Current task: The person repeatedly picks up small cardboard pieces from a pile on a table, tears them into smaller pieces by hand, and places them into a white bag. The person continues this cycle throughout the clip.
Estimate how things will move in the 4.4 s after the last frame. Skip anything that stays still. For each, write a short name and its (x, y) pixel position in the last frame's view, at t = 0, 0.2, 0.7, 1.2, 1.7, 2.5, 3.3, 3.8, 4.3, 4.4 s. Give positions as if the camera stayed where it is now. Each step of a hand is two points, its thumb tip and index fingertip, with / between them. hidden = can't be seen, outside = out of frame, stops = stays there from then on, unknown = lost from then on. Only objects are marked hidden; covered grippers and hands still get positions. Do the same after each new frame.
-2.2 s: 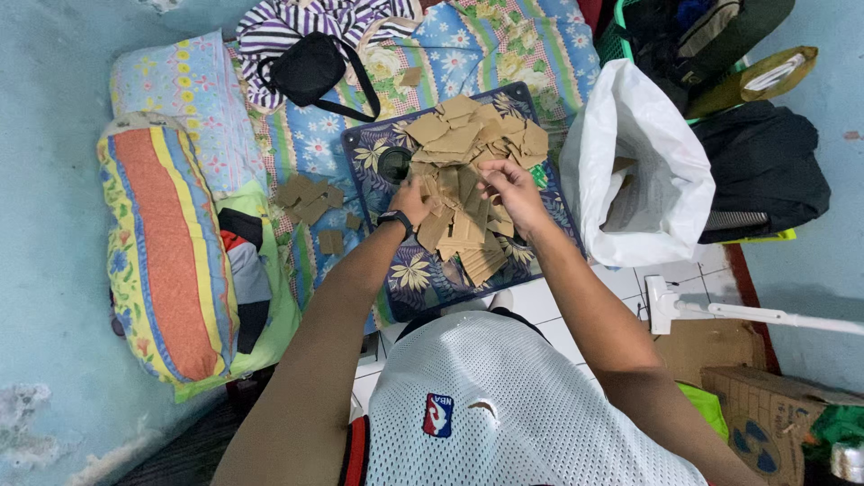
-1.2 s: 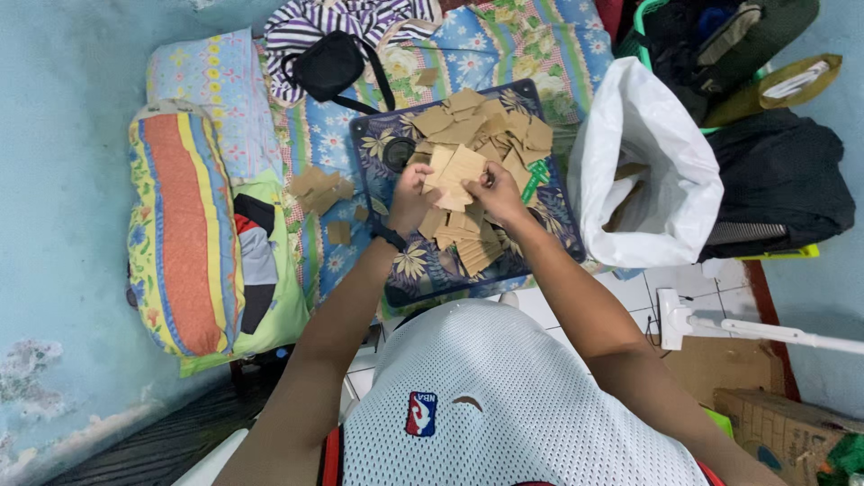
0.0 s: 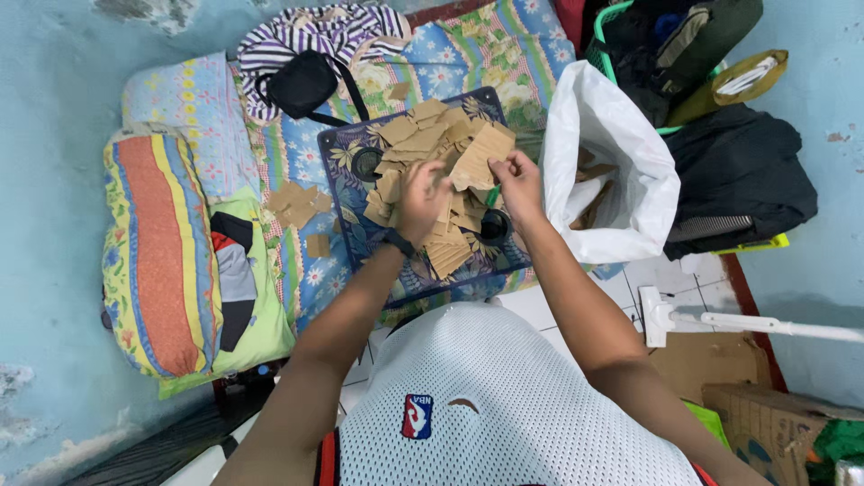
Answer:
brown cardboard piece: (482, 157) (477, 144) (471, 156) (479, 161) (540, 170) hidden hidden hidden hidden hidden
brown cardboard piece: hidden hidden hidden hidden hidden (433, 187) (442, 190) (479, 164) (466, 140) (463, 141)
left hand: (449, 183)/(442, 166) (477, 186)/(451, 137) (453, 170)/(457, 151) (467, 179)/(471, 157) (505, 168)/(495, 131) (470, 212)/(468, 203) (438, 199)/(436, 195) (462, 176)/(459, 160) (475, 164)/(468, 140) (467, 164)/(470, 150)
right hand: (490, 159)/(494, 166) (474, 156)/(480, 157) (480, 164)/(482, 155) (489, 159)/(487, 158) (555, 183)/(550, 187) (540, 177)/(533, 171) (514, 186)/(509, 183) (483, 180)/(484, 176) (468, 192)/(472, 153) (470, 191)/(481, 149)

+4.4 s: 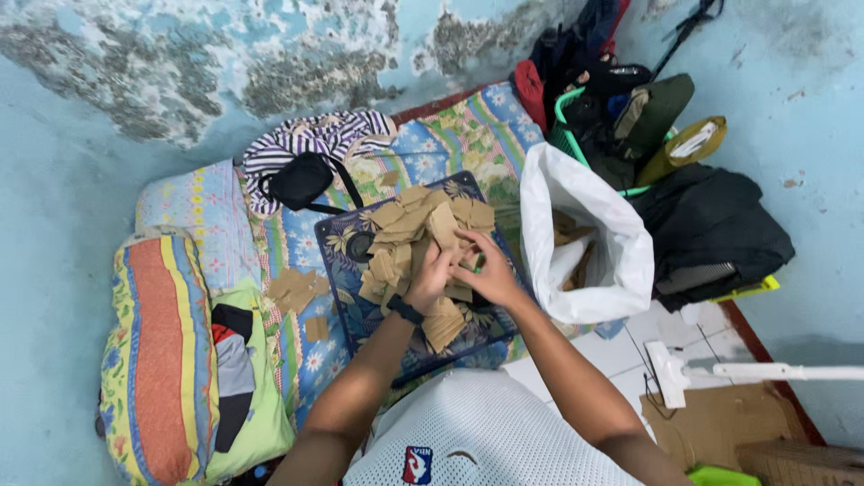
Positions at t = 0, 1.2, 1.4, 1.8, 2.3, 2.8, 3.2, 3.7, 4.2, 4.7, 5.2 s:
brown cardboard piece: (443, 227) (469, 237) (498, 239) (572, 244) hidden hidden hidden hidden hidden hidden hidden
brown cardboard piece: hidden hidden hidden hidden hidden hidden (436, 206) (433, 212) (426, 217) (407, 225) (400, 231)
left hand: (450, 246)/(453, 233) (465, 243)/(472, 235) (488, 241)/(488, 232) (515, 265)/(515, 263) (438, 277)/(437, 276) (407, 225)/(401, 221) (436, 207)/(417, 186) (432, 225)/(418, 206) (425, 230)/(419, 219) (405, 225)/(400, 216) (386, 237)/(388, 229)
right hand: (452, 270)/(458, 233) (482, 246)/(484, 245) (517, 249)/(513, 252) (573, 262)/(566, 263) (493, 248)/(488, 242) (458, 210)/(454, 211) (468, 210)/(463, 208) (478, 234)/(474, 232) (473, 248)/(470, 245) (473, 247)/(469, 243) (452, 244)/(450, 231)

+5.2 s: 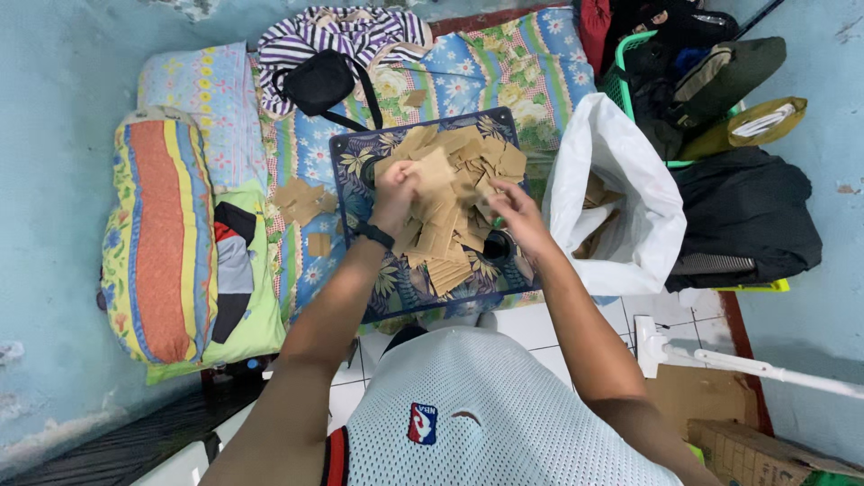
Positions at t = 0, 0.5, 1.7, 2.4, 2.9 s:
brown cardboard piece: (432, 173) (475, 180) (623, 191) hidden hidden
left hand: (416, 177)/(419, 168) (470, 197)/(458, 174) (542, 211)/(540, 201) (387, 167)/(388, 163) (369, 185)/(360, 175)
right hand: (492, 202)/(491, 185) (504, 194)/(503, 183) (590, 212)/(589, 198) (451, 155)/(442, 146) (426, 154)/(420, 147)

